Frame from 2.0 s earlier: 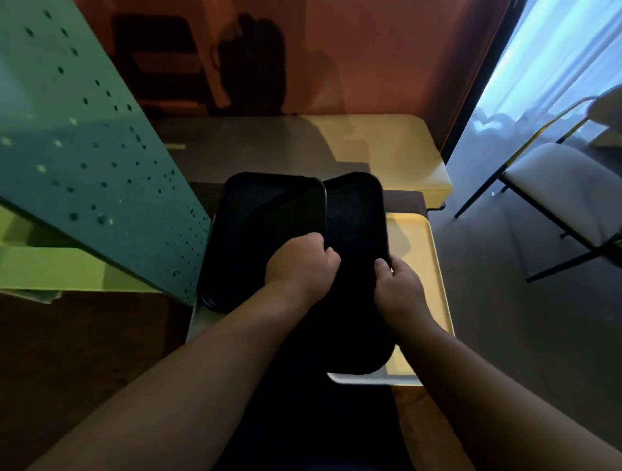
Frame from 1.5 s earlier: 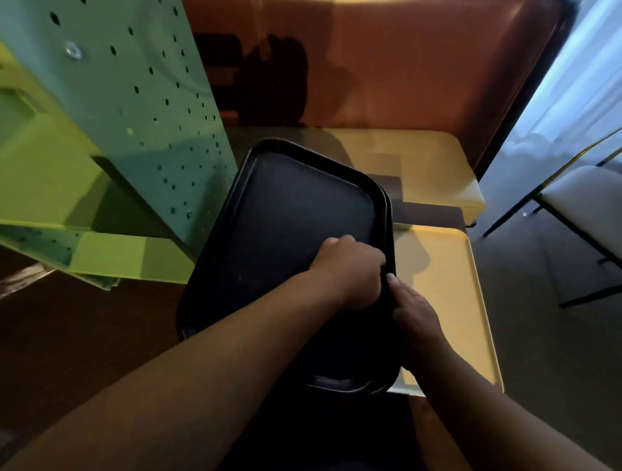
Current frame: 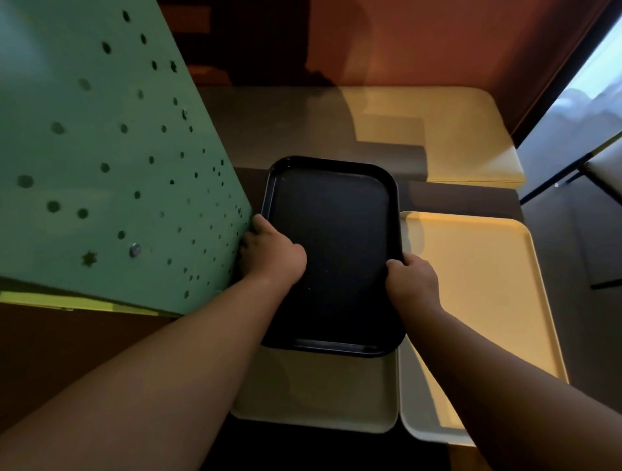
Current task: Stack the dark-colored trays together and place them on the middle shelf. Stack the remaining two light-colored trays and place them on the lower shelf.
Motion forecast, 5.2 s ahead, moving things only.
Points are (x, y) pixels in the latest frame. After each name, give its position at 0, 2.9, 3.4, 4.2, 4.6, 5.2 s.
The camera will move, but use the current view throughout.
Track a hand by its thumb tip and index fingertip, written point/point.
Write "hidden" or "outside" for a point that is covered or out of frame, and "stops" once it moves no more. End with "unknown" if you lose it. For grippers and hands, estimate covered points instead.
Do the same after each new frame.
black plastic tray: (328, 254) hidden hidden outside outside hidden

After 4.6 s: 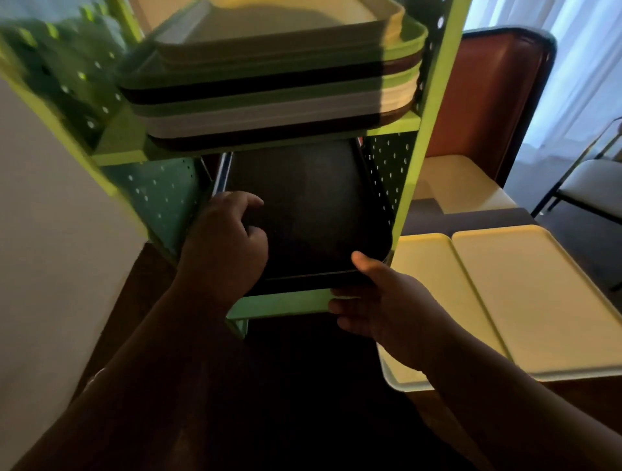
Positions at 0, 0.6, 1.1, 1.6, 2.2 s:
cream tray: (539, 296) (539, 296) outside (607, 242) (456, 284)
left hand: (259, 225)/(265, 201) (522, 289)/(509, 277) (520, 309)/(503, 311) (477, 295)/(468, 296) (391, 343)/(371, 326)
right hand: (351, 260)/(334, 276) (563, 271)/(557, 265) (604, 303)/(604, 297) (595, 262)/(586, 278) (487, 299)/(475, 300)

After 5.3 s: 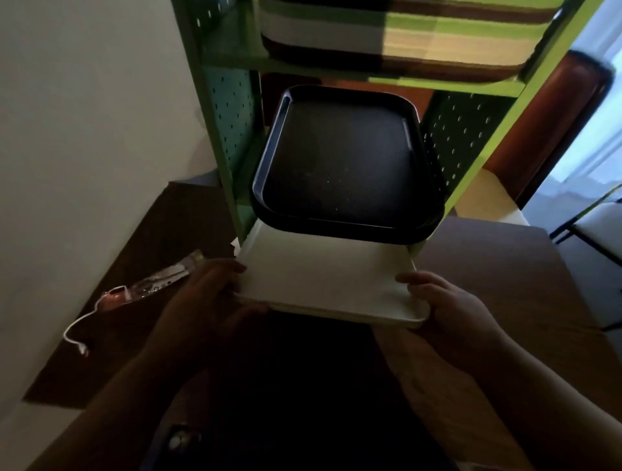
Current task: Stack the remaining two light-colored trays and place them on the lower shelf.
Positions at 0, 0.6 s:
cream tray: (330, 267) (321, 254)
left hand: (261, 308)/(246, 289) (275, 268)/(276, 267)
right hand: (410, 293)/(393, 283) (373, 288)/(374, 285)

